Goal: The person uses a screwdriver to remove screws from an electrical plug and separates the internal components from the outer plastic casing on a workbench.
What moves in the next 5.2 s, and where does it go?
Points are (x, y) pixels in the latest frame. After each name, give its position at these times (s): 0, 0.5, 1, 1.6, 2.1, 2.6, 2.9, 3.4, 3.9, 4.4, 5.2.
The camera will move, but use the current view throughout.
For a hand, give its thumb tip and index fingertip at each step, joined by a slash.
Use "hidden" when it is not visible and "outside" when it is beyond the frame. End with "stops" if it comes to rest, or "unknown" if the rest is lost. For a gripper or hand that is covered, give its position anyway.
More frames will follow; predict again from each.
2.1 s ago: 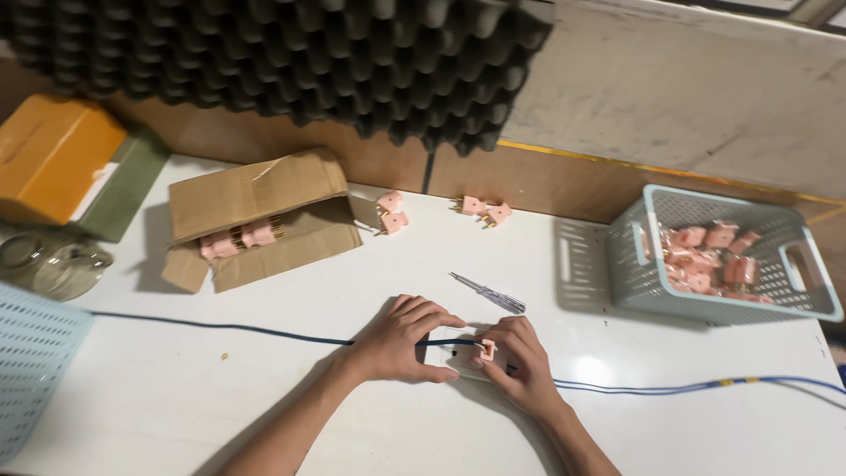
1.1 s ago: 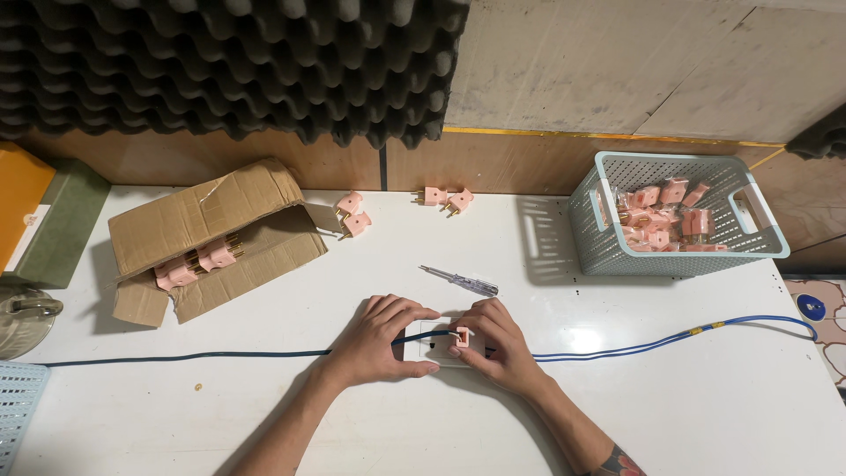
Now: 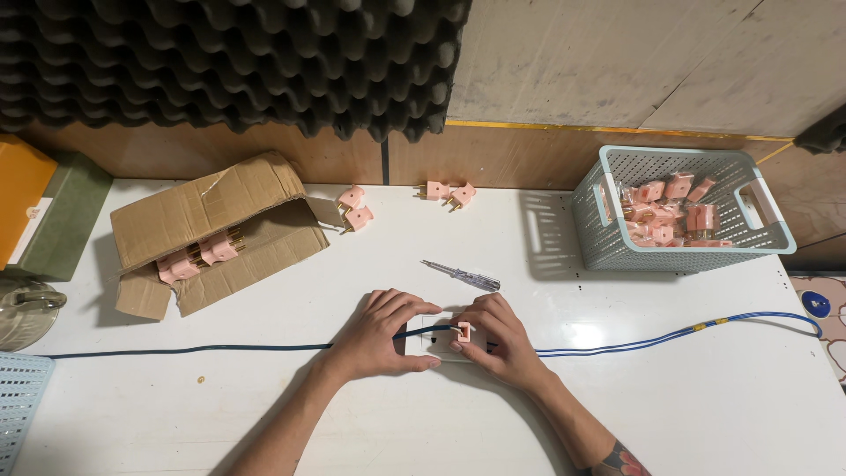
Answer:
pink plug with dark blue cord: (463, 333) (463, 335) (463, 334) (464, 333) (464, 328) (456, 351) (441, 333) (413, 290) (423, 309) (434, 311) (431, 310)
white socket box with blue wires: (440, 338) (440, 337) (440, 338) (441, 337) (442, 335) (437, 334) (460, 341) (533, 256) (536, 250) (547, 259) (547, 259)
clear-handled screwdriver: (467, 276) (467, 276) (467, 276) (467, 276) (467, 276) (467, 276) (467, 276) (467, 276) (467, 276) (477, 271) (474, 302)
left hand: (436, 366)/(436, 313) (436, 366)/(437, 313) (436, 367)/(438, 312) (434, 366)/(437, 311) (436, 363)/(437, 313) (387, 350)/(439, 314) (417, 325)/(415, 329) (390, 294)/(396, 301) (402, 321)/(399, 319) (431, 321)/(429, 309) (432, 322)/(423, 314)
right hand: (451, 345)/(455, 326) (452, 346)/(454, 325) (451, 347)/(454, 325) (453, 345)/(457, 324) (455, 339)/(458, 321) (446, 362)/(447, 332) (439, 377)/(442, 305) (527, 281)/(555, 240) (514, 278)/(521, 251) (481, 282)/(486, 271) (474, 306)/(482, 280)

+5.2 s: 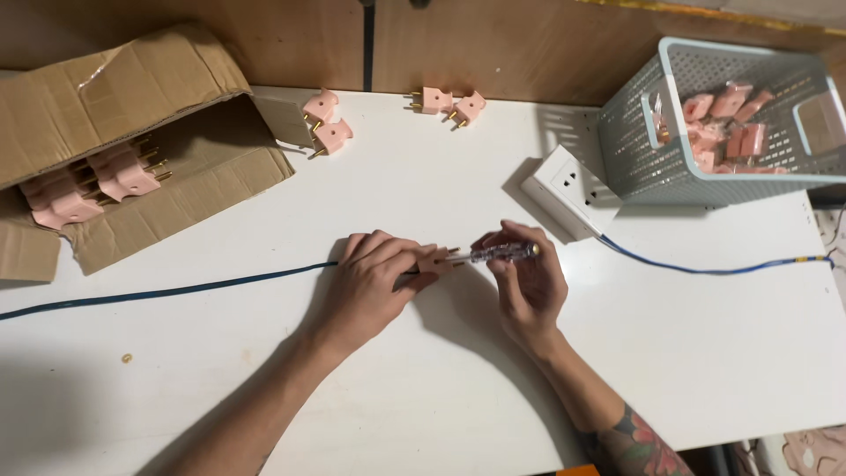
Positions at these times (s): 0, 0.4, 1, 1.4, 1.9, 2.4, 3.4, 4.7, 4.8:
clear-handled screwdriver: (494, 253) (480, 265) (469, 254) (474, 250) (471, 254) (463, 267) (466, 268) (471, 276) (468, 277)
right hand: (494, 257)/(506, 223) (476, 272)/(488, 239) (463, 257)/(473, 222) (474, 252)/(486, 218) (466, 256)/(482, 222) (459, 266)/(454, 243) (479, 262)/(474, 237) (462, 285)/(465, 250) (466, 278)/(469, 250)

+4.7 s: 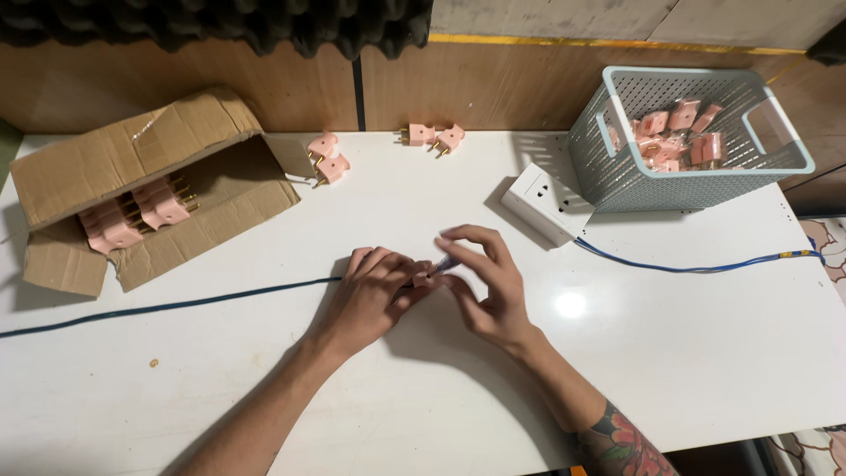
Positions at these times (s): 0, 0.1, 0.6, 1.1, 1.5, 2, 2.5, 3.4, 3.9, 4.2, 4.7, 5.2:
pink plug with dark blue cord: (424, 275) (428, 277) (420, 269) (391, 242) (388, 237) (405, 264) (412, 270) (412, 281) (413, 281) (404, 284) (407, 287) (412, 291)
clear-handled screwdriver: (446, 264) (445, 267) (486, 229) (470, 263) (450, 260) (473, 230) (470, 255) (471, 270) (468, 274) (464, 270) (499, 225) (484, 241)
pink plug cover half: hidden hidden hidden hidden hidden hidden hidden (422, 280) (425, 280) (429, 269) (439, 230) (439, 230)
tiny metal nut: hidden hidden hidden (423, 285) (411, 268) hidden hidden (407, 255) stops
left hand: (429, 293)/(425, 276) (427, 292)/(428, 274) (413, 271)/(417, 247) (365, 236)/(380, 220) (362, 232)/(376, 217) (403, 269)/(408, 251) (411, 286)/(410, 257) (417, 296)/(411, 271) (420, 298)/(412, 273) (423, 300)/(409, 273) (423, 307)/(412, 274) (425, 304)/(412, 283)
right hand: (440, 275)/(438, 241) (444, 270)/(441, 241) (498, 229)/(515, 220) (485, 259)/(484, 249) (463, 260)/(462, 250) (483, 238)/(484, 224) (474, 257)/(477, 245) (454, 283)/(448, 259) (436, 295)/(437, 261) (443, 275)/(439, 265) (489, 228)/(483, 195) (490, 234)/(486, 225)

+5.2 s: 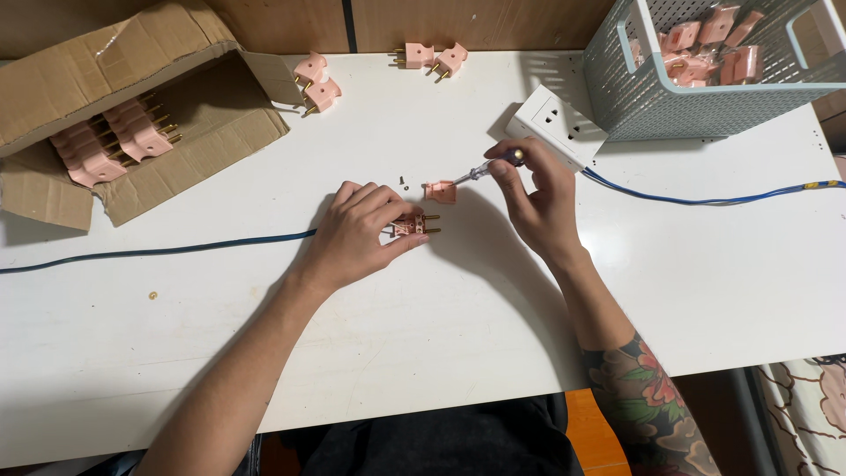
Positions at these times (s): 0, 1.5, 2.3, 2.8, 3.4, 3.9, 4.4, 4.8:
clear-handled screwdriver: (486, 168) (463, 205) (450, 205) stops
left hand: (425, 237)/(412, 216) (437, 240)/(420, 221) (437, 242)/(419, 227) (438, 242)/(423, 224) stops
right hand: (493, 159)/(490, 150) (462, 205)/(461, 195) (458, 201)/(448, 177) (448, 206)/(440, 194) (458, 205)/(453, 175) (461, 205)/(453, 171) (464, 203)/(448, 182) (455, 209)/(450, 181)

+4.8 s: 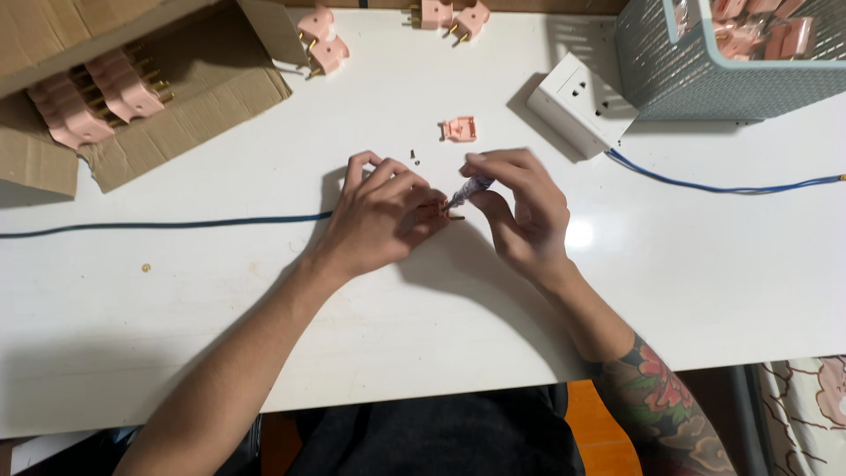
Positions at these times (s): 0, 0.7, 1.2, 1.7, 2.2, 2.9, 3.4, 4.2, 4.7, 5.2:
clear-handled screwdriver: (468, 189) (466, 189) (471, 186) (472, 186) (473, 184) (473, 181) (475, 180) (490, 174) (477, 182) (476, 183)
right hand: (474, 189)/(470, 158) (474, 189)/(467, 159) (480, 185)/(472, 154) (491, 179)/(469, 148) (491, 177)/(471, 151) (479, 180)/(472, 141) (483, 179)/(476, 136) (494, 173)/(507, 127) (474, 183)/(482, 149) (460, 191)/(480, 160)

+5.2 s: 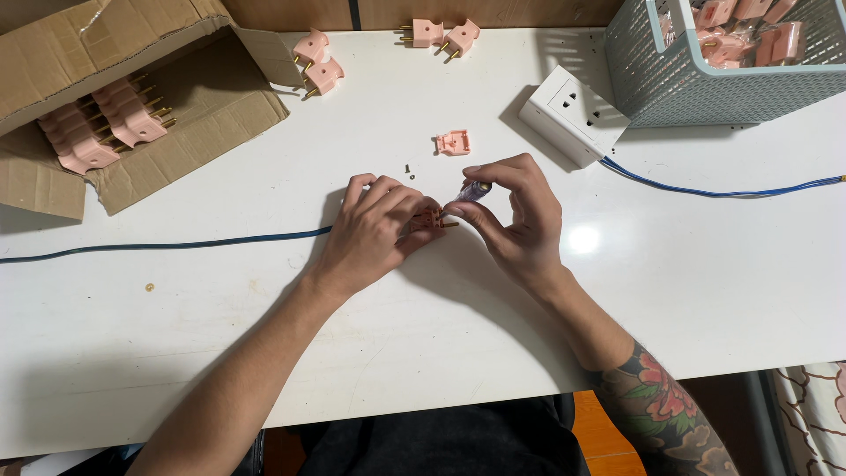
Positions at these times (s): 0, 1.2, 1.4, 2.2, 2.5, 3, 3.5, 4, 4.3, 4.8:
clear-handled screwdriver: (467, 196) (464, 202) (463, 201) (464, 202) (465, 202) (462, 205) (459, 206) (459, 203) (464, 197) (486, 183)
right hand: (452, 204)/(469, 173) (456, 207)/(461, 178) (456, 206)/(460, 180) (458, 209)/(461, 182) (459, 208)/(464, 181) (464, 207)/(458, 187) (455, 214)/(456, 193) (460, 207)/(454, 178) (468, 198)/(462, 167) (504, 182)/(512, 137)

